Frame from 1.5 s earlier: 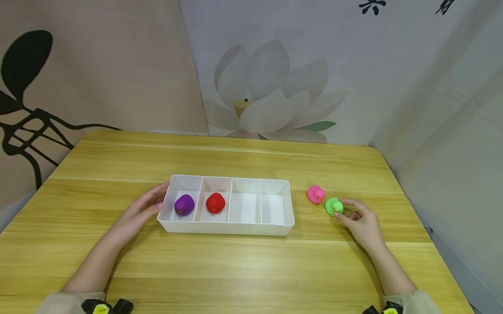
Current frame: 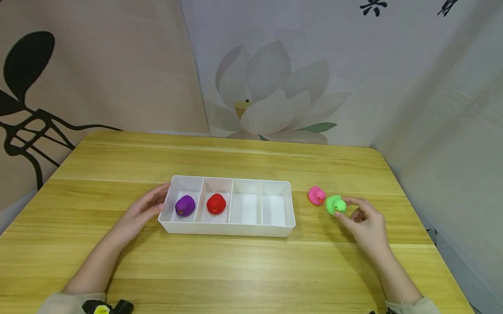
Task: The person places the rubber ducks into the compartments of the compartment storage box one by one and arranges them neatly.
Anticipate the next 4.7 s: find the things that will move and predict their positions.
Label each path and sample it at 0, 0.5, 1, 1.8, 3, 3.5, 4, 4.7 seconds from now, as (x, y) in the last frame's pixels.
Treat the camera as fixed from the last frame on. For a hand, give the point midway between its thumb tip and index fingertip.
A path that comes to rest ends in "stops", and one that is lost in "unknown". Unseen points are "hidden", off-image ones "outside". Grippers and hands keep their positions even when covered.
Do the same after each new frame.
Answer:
green rubber duck: (336, 205) (326, 206) (302, 206) (270, 202) (247, 195) (246, 199) (246, 203) (245, 205)
right hand: (334, 207) (324, 210) (300, 212) (269, 206) (243, 198) (241, 201) (240, 204) (240, 206)

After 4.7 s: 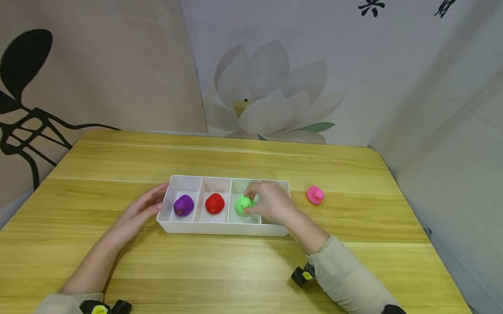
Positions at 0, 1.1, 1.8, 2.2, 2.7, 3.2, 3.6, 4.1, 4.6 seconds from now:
right hand: (239, 205) (239, 207) (239, 204) (250, 200) (275, 196) (301, 194) (313, 192) (315, 194) (313, 196)

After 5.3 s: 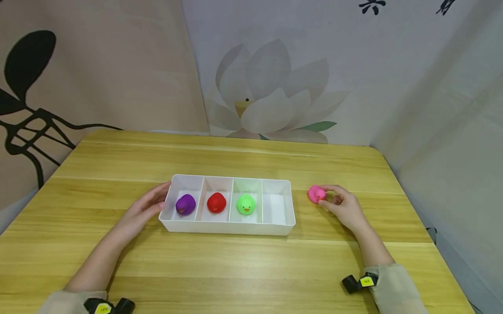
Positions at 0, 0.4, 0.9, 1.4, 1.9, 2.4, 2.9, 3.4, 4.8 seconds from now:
pink rubber duck: (317, 194) (317, 193) (318, 190) (316, 189) (312, 188) (307, 191) (295, 194) (284, 197) (275, 206)
right hand: (315, 195) (316, 194) (315, 192) (314, 191) (312, 192) (306, 195) (293, 198) (282, 201) (270, 207)

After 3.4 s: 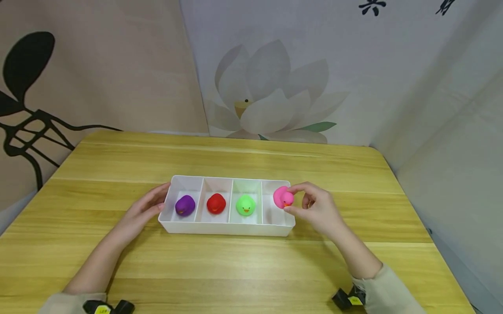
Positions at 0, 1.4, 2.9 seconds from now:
pink rubber duck: (284, 197) (274, 206) (273, 208)
right hand: (281, 201) (270, 208) (269, 210)

